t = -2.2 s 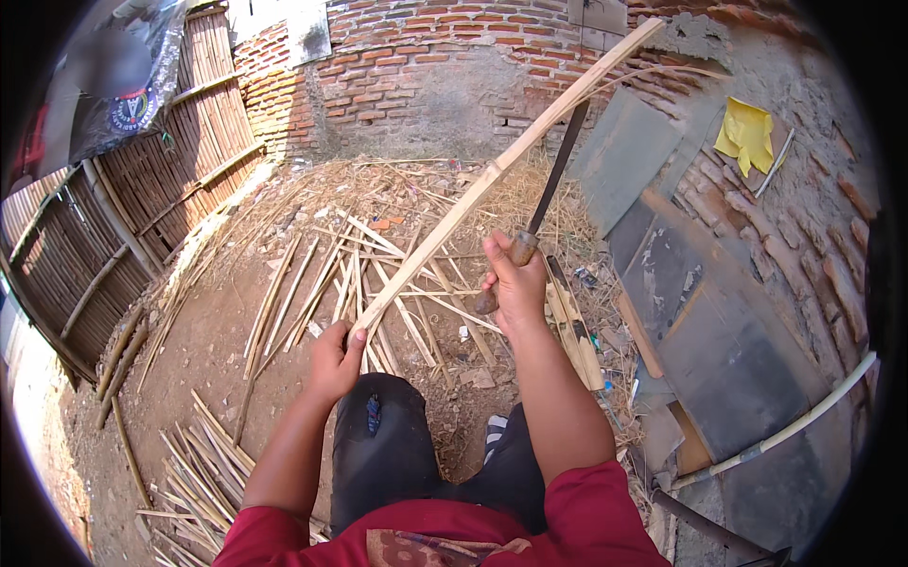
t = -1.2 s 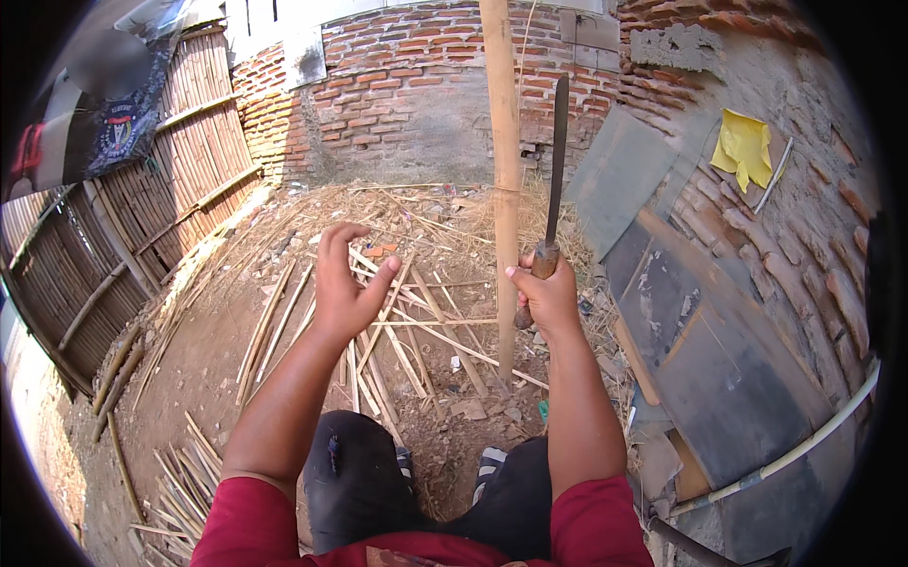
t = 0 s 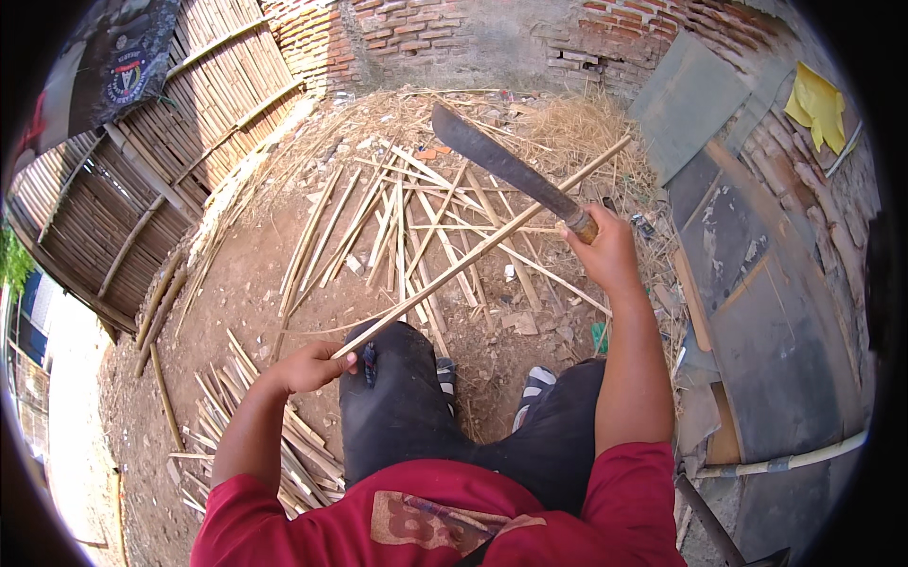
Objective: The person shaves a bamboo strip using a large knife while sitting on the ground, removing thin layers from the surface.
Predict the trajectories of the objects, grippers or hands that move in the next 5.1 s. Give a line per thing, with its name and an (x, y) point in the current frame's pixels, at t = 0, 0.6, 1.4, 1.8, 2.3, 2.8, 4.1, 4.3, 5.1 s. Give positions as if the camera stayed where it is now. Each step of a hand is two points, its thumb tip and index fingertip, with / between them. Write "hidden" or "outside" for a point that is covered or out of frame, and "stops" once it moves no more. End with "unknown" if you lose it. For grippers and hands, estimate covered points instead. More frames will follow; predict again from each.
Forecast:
long bamboo strip: (482, 249) (356, 158) (424, 189) (448, 206) (452, 225) (458, 246) (416, 304) stops
large knife with wooden handle: (515, 172) (451, 246) (435, 248) (411, 261) (395, 300) (397, 303) (463, 251) (460, 251) (449, 254)
left hand: (355, 354)/(351, 368) (358, 311)/(351, 304) (389, 354)/(378, 350) (379, 357)/(371, 376) (364, 370)/(361, 393) (361, 388)/(355, 405) (311, 454)/(302, 465) (320, 448)/(304, 441) (319, 432)/(313, 452)
right hand: (564, 233)/(578, 209) (539, 259)/(539, 229) (515, 276)/(515, 253) (502, 276)/(506, 261) (481, 305)/(481, 284) (479, 305)/(480, 290) (533, 275)/(525, 265) (531, 276)/(521, 267) (519, 283)/(509, 273)

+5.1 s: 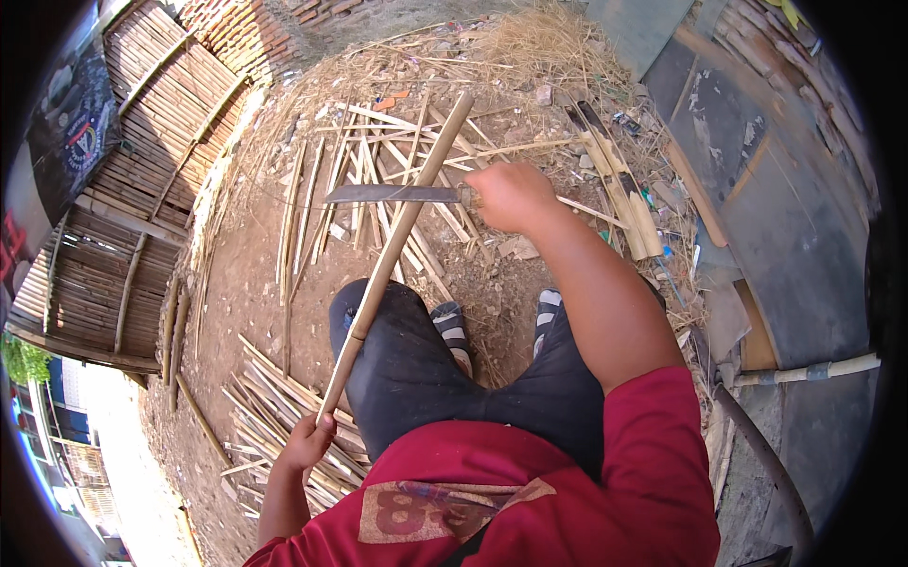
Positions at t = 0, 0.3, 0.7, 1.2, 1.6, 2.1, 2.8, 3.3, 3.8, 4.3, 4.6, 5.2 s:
long bamboo strip: (393, 251) (389, 258) (393, 262) (387, 269) (379, 278) (399, 248) (402, 230) (393, 228) (394, 237) (413, 254) (415, 241) (391, 234)
large knife with wooden handle: (409, 194) (390, 238) (403, 230) (439, 150) (491, 113) (511, 71) (410, 162) (379, 207) (406, 167) (413, 166) (383, 247) (404, 194)
left hand: (331, 414)/(332, 435) (323, 418)/(325, 439) (320, 418)/(323, 439) (319, 431)/(321, 449) (312, 440)/(316, 460) (325, 423)/(317, 437) (352, 397)/(340, 413) (352, 395)/(346, 410) (349, 398)/(339, 416) (357, 404)/(341, 417) (354, 406)/(341, 421) (350, 411)/(349, 426)
right hand: (493, 206)/(480, 198) (484, 221)/(465, 211) (488, 220)/(472, 215) (524, 180)/(509, 168) (547, 162)/(545, 148) (544, 142)/(558, 121) (482, 206)/(477, 183) (467, 228)/(454, 209) (483, 206)/(473, 186) (482, 214)/(478, 193) (482, 240)/(471, 222) (488, 223)/(479, 204)

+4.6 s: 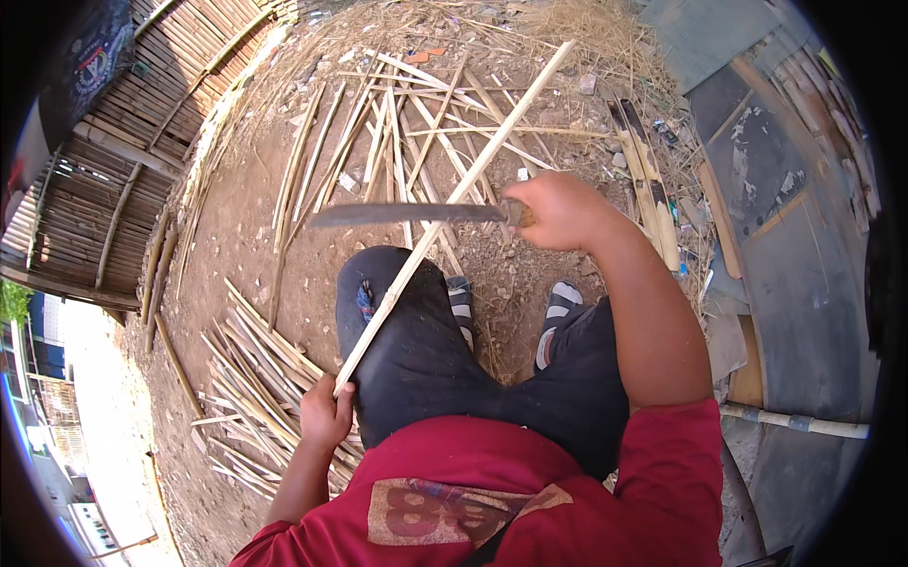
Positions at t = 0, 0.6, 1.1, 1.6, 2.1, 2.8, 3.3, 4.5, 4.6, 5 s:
long bamboo strip: (448, 210) (424, 198) (433, 202) (438, 208) (447, 216) (443, 214) (463, 218) (441, 218) (444, 214) (443, 225)
large knife with wooden handle: (421, 213) (456, 158) (460, 120) (469, 104) (458, 143) (517, 80) (484, 121) (463, 131) (410, 228) (509, 118)
left hand: (355, 382)/(337, 395) (350, 387)/(345, 401) (343, 403)/(336, 417) (355, 398)/(342, 409) (352, 395)/(336, 403) (352, 387)/(336, 395) (353, 388)/(334, 393) (351, 394)/(334, 405) stops
right hand: (535, 228)/(524, 205) (543, 211)/(535, 188) (539, 188)/(552, 169) (549, 178)/(550, 156) (551, 197)/(548, 171) (570, 167)/(575, 149) (571, 183)/(567, 151) (539, 194)/(535, 164) (512, 235)/(508, 211) (550, 187)/(553, 162)

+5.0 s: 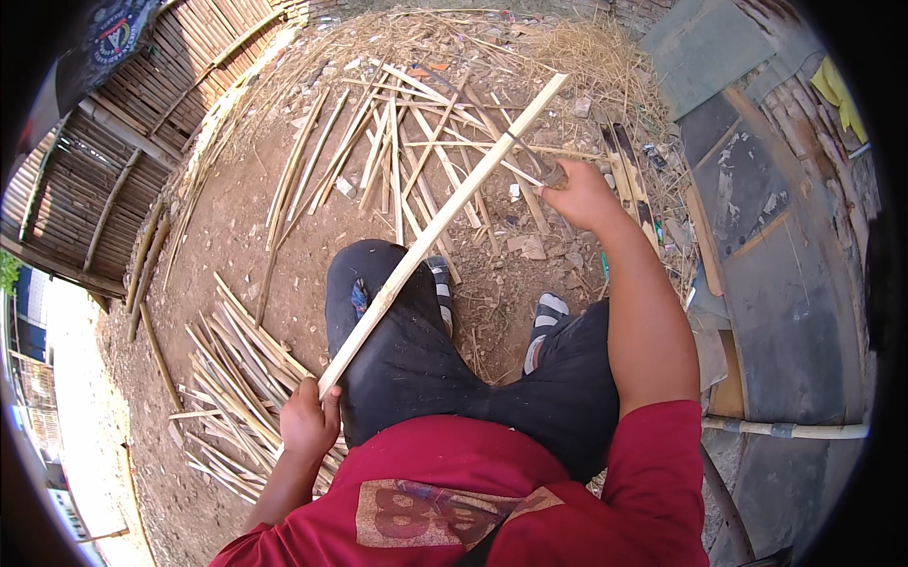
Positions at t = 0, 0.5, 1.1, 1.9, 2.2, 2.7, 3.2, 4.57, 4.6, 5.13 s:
long bamboo strip: (436, 228) (436, 223) (421, 213) (430, 220) (424, 209) (437, 212) (426, 204) (461, 212) (464, 213) (445, 217)
large knife with wooden handle: (504, 130) (461, 138) (383, 276) (378, 268) (380, 244) (400, 228) (415, 189) (423, 230) (425, 231) (452, 166)
left hand: (337, 388)/(317, 398) (343, 389)/(325, 401) (342, 382)/(332, 402) (347, 388)/(332, 396) (347, 384)/(336, 392) (348, 381)/(335, 388) (347, 379)/(336, 387) (340, 389)/(326, 392) stops
right hand: (539, 195)/(542, 173) (527, 207)/(528, 184) (479, 248)/(471, 221) (485, 256)/(478, 227) (487, 256)/(479, 239) (494, 244)/(491, 228) (505, 220)/(501, 197) (532, 223)/(532, 199) (537, 224)/(538, 201) (542, 199)/(543, 185)

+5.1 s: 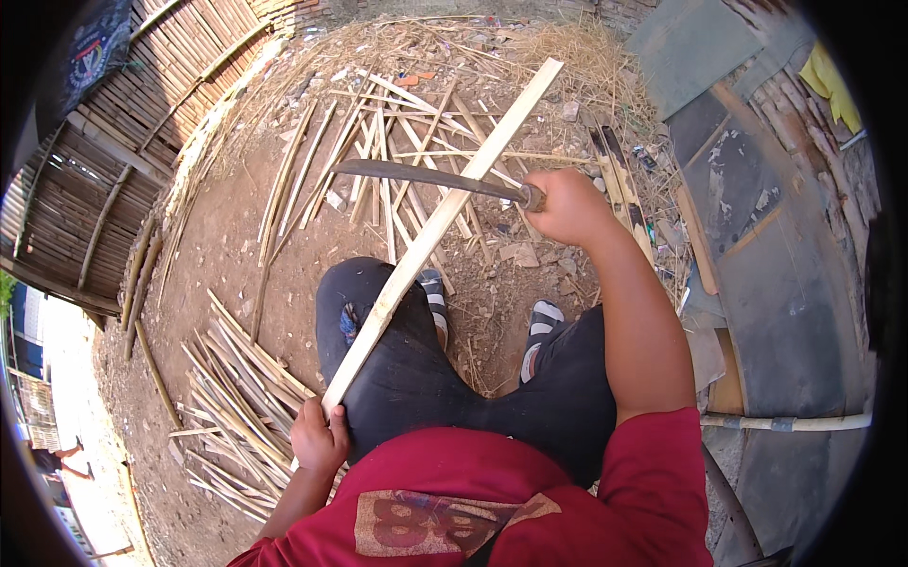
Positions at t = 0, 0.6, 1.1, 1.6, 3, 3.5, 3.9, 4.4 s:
long bamboo strip: (434, 230) (426, 227) (441, 232) (432, 236) (430, 256) (430, 257) (426, 253) (416, 247)
large knife with wooden handle: (440, 179) (406, 187) (411, 246) (482, 145) (509, 125) (472, 155) (471, 152) (415, 201)
left hand: (340, 407)/(324, 405) (331, 412)/(318, 414) (324, 418)/(313, 417) (322, 411)/(311, 415) (315, 424)/(301, 421) (320, 424)/(322, 434) (328, 428)/(323, 434) (329, 426)/(324, 433)
right hand: (532, 209)/(532, 195) (513, 225)/(512, 203) (515, 226)/(515, 207) (541, 212)/(536, 191) (570, 189)/(574, 163) (555, 206)/(554, 178) (549, 213)/(548, 194) (514, 235)/(509, 207)

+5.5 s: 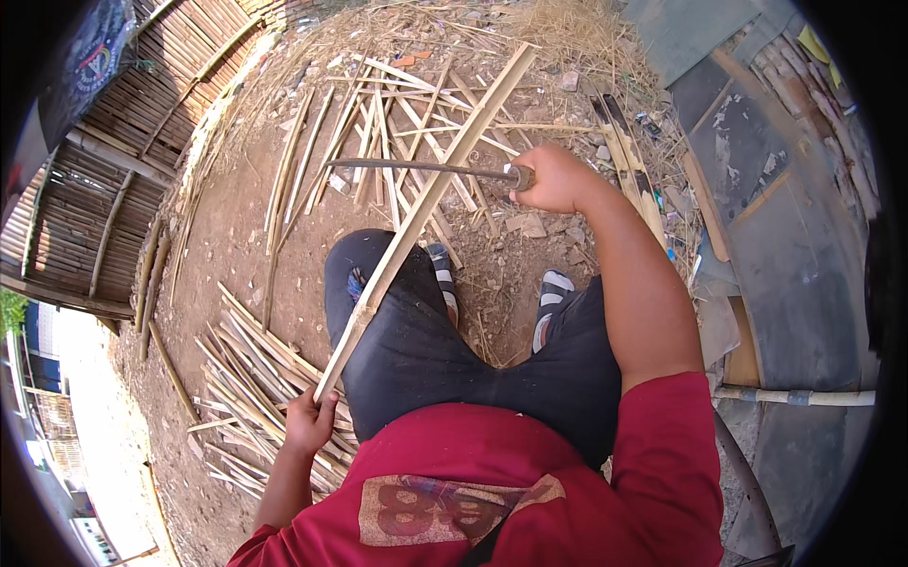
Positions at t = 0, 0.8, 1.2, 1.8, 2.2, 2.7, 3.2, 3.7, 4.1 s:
long bamboo strip: (420, 215) (408, 217) (405, 228) (426, 234) (426, 236) (426, 236) (427, 246) (439, 244) (464, 204)
large knife with wooden handle: (430, 167) (392, 251) (400, 206) (473, 104) (435, 174) (504, 85) (532, 84) (591, 62) (637, 57)
left hand: (331, 397)/(327, 403) (328, 409)/(328, 424) (332, 418)/(334, 438) (338, 417)/(338, 438) (338, 415)/(336, 434) (335, 415)/(333, 433) (331, 415)/(329, 430) (331, 417)/(329, 430) (342, 402)/(339, 417)
right hand: (512, 198)/(507, 180) (492, 203)/(487, 184) (502, 194)/(498, 179) (532, 177)/(530, 162) (546, 172)/(545, 151) (557, 155)/(557, 138) (579, 147)/(586, 133) (597, 132)/(609, 129) (595, 103)/(607, 113)

